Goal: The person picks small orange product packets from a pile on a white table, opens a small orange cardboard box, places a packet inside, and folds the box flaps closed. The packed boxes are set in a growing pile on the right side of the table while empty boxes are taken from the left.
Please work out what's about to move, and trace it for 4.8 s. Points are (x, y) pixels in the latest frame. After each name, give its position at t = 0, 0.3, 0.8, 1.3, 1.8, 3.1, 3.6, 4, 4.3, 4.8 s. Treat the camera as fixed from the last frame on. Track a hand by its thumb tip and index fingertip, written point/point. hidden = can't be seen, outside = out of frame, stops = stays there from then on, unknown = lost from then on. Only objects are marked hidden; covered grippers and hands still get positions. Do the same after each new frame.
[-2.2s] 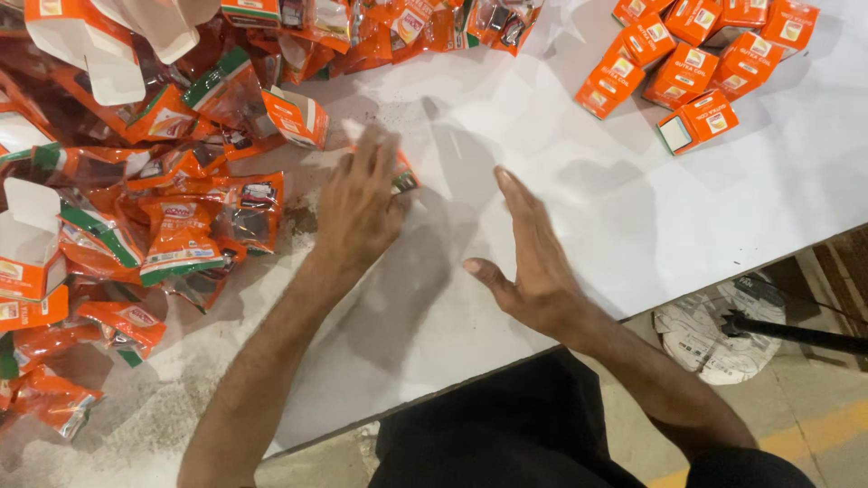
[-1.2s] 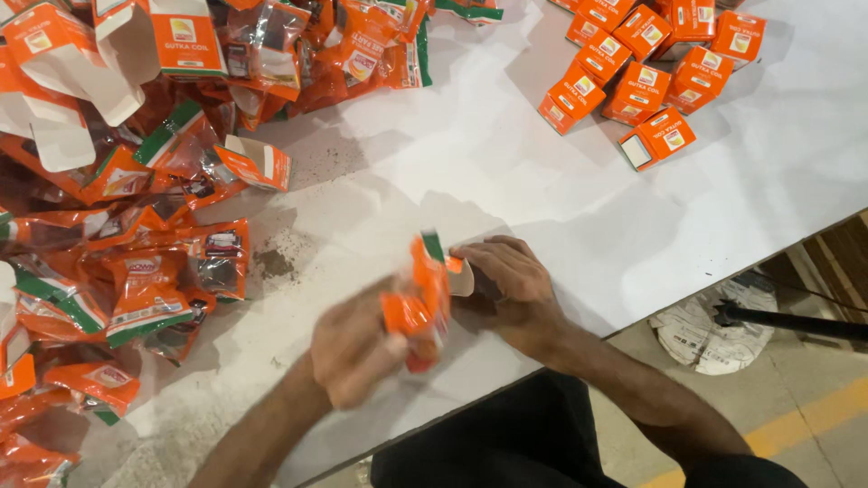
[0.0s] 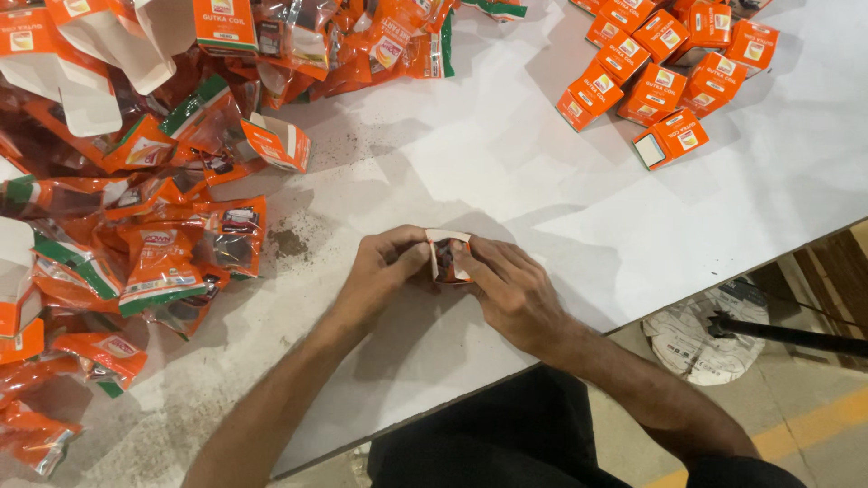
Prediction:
small orange cardboard box: (450, 258) (446, 263) (464, 266) (458, 265) (585, 136) stops
small orange cardboard box: (277, 142) (277, 142) (277, 142) (277, 142) (393, 180) (449, 273) (461, 278) (439, 256) stops
orange plastic product packet: (391, 42) (391, 42) (391, 42) (391, 42) (391, 42) (404, 311) (443, 275) (437, 259) (432, 256) hidden
left hand: (428, 245)/(443, 247) (437, 258)/(439, 250) (453, 289)/(448, 269) (455, 312)/(442, 291) (397, 185)/(383, 130) (420, 323)/(399, 316) (446, 291)/(443, 255) (442, 253)/(440, 241) (442, 255)/(441, 240) (438, 253)/(441, 231)
right hand: (470, 278)/(459, 251) (476, 276)/(465, 267) (487, 282)/(480, 260) (479, 288)/(470, 245) (445, 278)/(484, 185) (449, 299)/(454, 252) (457, 295)/(458, 251) (467, 287)/(470, 240) (471, 280)/(453, 243) (478, 276)/(459, 257)

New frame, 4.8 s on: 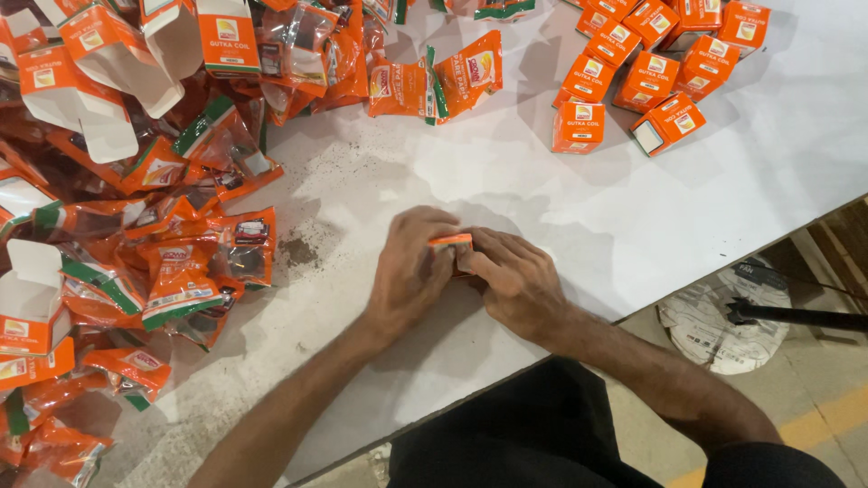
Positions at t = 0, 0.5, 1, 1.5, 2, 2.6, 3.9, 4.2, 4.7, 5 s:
small orange cardboard box: (453, 253) (462, 253) (551, 158) stops
small orange cardboard box: (228, 38) (228, 38) (390, 129) (503, 192) (472, 227) (443, 227) (423, 228) (424, 227) (442, 227) (438, 230)
orange plastic product packet: (469, 73) (469, 73) (469, 73) (474, 67) (403, 183) (432, 232) (416, 229) hidden hidden hidden
left hand: (446, 250)/(448, 229) (458, 276)/(453, 263) (270, 72)/(258, 17) (449, 124)/(473, 59) (423, 193)/(401, 169) (429, 247)/(424, 240) (406, 237)/(419, 222) (423, 224)/(419, 215) (430, 251)/(421, 239) (428, 265)/(422, 252)
right hand: (487, 271)/(467, 253) (487, 266)/(484, 245) (503, 211)/(539, 140) (500, 225)/(517, 174) (478, 255)/(475, 202) (455, 257)/(451, 206) (456, 249)/(425, 213) (450, 252)/(436, 227) (463, 249)/(456, 215) (451, 253)/(442, 207)

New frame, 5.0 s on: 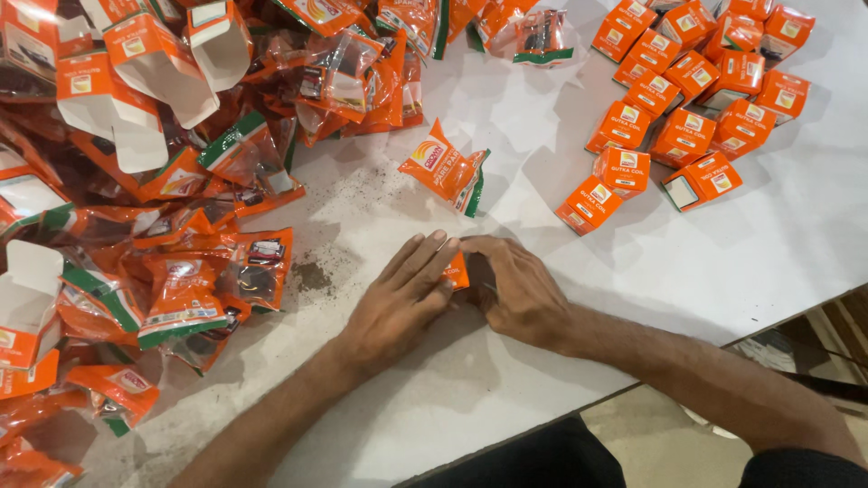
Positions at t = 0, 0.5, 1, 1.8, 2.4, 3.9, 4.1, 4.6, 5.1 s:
small orange cardboard box: (458, 268) (588, 143) stops
small orange cardboard box: hidden hidden hidden (231, 37) (461, 278) (455, 274) (459, 276) (470, 286) (476, 284)
orange plastic product packet: (446, 168) (446, 168) (446, 168) (446, 168) (459, 154) (447, 273) (454, 278) hidden hidden
left hand: (446, 305)/(442, 291) (270, 117)/(223, 74) (256, 9)/outside (308, 101)/(303, 88) (450, 169)/(469, 147) (455, 287)/(450, 267) (441, 272)/(450, 266) (462, 311)/(466, 283) (468, 313)/(463, 298)
right hand: (469, 294)/(467, 246) (519, 223)/(541, 173) (486, 260)/(500, 207) (478, 286)/(505, 211) (472, 313)/(465, 252) (487, 303)/(470, 262) (483, 305)/(467, 266) (493, 303)/(492, 270) (487, 305)/(481, 260)

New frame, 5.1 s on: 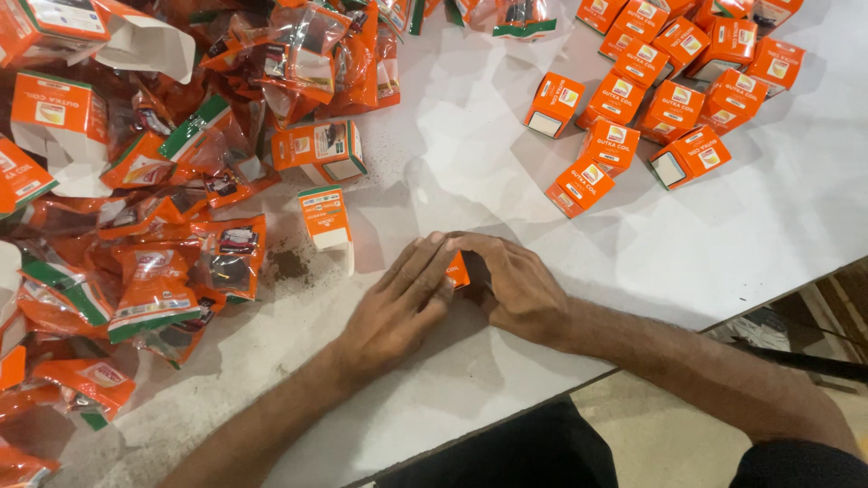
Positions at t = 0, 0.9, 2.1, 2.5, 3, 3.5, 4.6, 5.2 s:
small orange cardboard box: (458, 268) (554, 47) stops
small orange cardboard box: (327, 224) (449, 256) (440, 271) (424, 268) (425, 272) (439, 273) (536, 72) (536, 72)
small orange cardboard box: hidden hidden hidden hidden hidden (255, 260) (447, 245) (443, 253)
orange plastic product packet: (232, 258) (232, 240) (428, 269) (425, 267) hidden hidden hidden hidden
orange plastic product packet: (304, 50) (304, 50) (304, 50) (304, 50) (304, 50) (304, 50) (304, 50) (283, 134)
left hand: (448, 298)/(442, 283) (278, 252)/(243, 214) (431, 270)/(419, 246) (429, 257)/(422, 252) (418, 262)/(428, 254) (430, 299)/(430, 274) (417, 195)/(417, 186) (289, 157)/(255, 103)
right hand: (470, 290)/(460, 243) (449, 293)/(447, 216) (446, 298)/(445, 242) (448, 297)/(442, 248) (465, 287)/(436, 255) (467, 292)/(458, 253) (465, 259)/(450, 205) (446, 291)/(446, 231)

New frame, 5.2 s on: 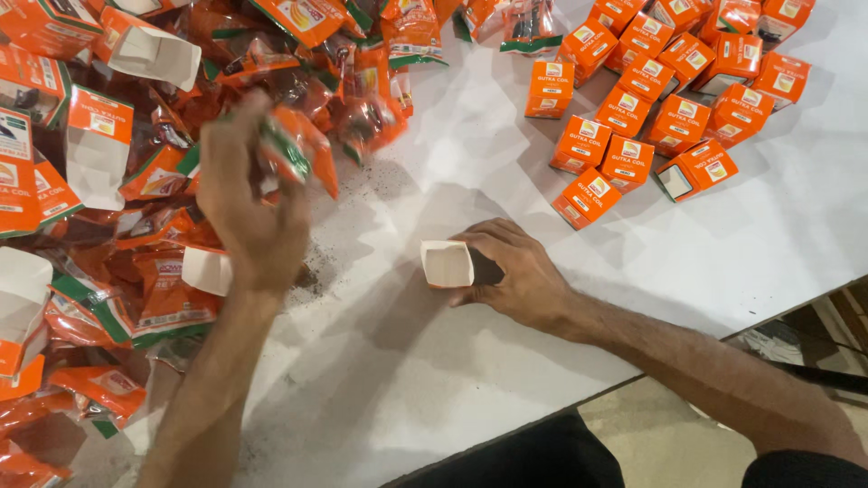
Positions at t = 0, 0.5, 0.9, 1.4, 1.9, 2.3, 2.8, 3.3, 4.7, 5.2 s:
small orange cardboard box: (452, 264) (462, 269) (456, 269) (443, 261) (453, 272) (458, 271) (515, 179) (535, 116) stops
small orange cardboard box: (264, 229) (264, 229) (264, 229) (264, 229) (264, 229) (264, 229) (261, 225) (463, 241) (442, 275) (434, 268)
orange plastic product packet: (297, 149) (449, 283) (453, 265) (437, 259) hidden hidden hidden hidden hidden hidden
orange plastic product packet: (366, 125) (366, 125) (366, 125) (366, 125) (366, 125) (366, 125) (366, 125) (347, 160) (438, 273) (432, 268)
left hand: (302, 171)/(270, 119) (441, 302)/(443, 269) (440, 262)/(431, 238) (431, 269)/(444, 245) (445, 277)/(452, 243) (452, 292)/(444, 274) (326, 251)/(296, 223) (393, 204)/(382, 154) (445, 263)/(439, 254) (411, 260)/(432, 251)
right hand: (454, 302)/(454, 242) (465, 294)/(462, 246) (454, 295)/(455, 241) (467, 284)/(455, 244) (471, 286)/(470, 259) (487, 285)/(475, 253) (489, 226)/(489, 180) (460, 278)/(463, 218) (464, 297)/(456, 241) (471, 287)/(446, 252)

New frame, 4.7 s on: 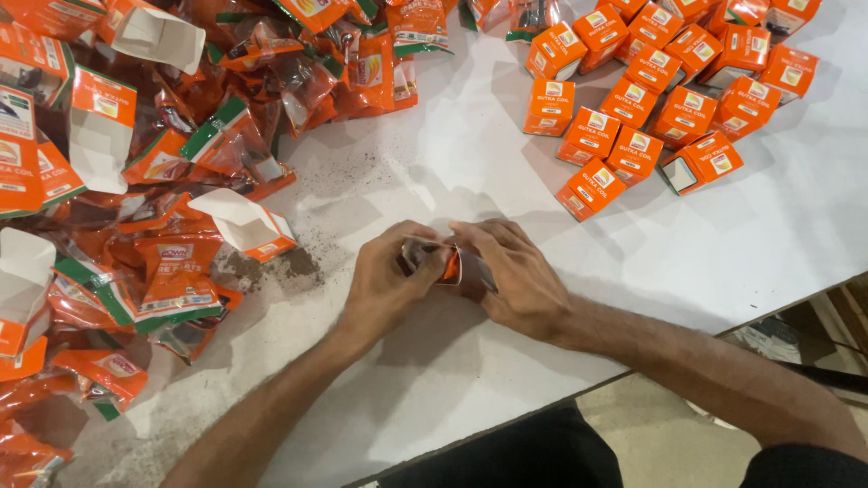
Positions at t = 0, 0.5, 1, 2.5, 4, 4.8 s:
small orange cardboard box: (445, 264) (437, 257) (443, 258) (537, 127) stops
small orange cardboard box: (250, 226) (250, 226) (250, 226) (417, 258) (444, 265) (430, 268)
orange plastic product packet: (232, 144) (232, 144) (232, 144) (232, 144) (434, 270) hidden
left hand: (448, 252)/(442, 244) (414, 249)/(435, 240) (439, 251)/(436, 249) (409, 284)/(395, 238) (437, 264)/(418, 235) (429, 260)/(426, 243)
right hand: (466, 287)/(459, 231) (473, 277)/(449, 241) (477, 278)/(456, 242) (456, 292)/(436, 217) (455, 296)/(452, 235) (469, 286)/(448, 259)

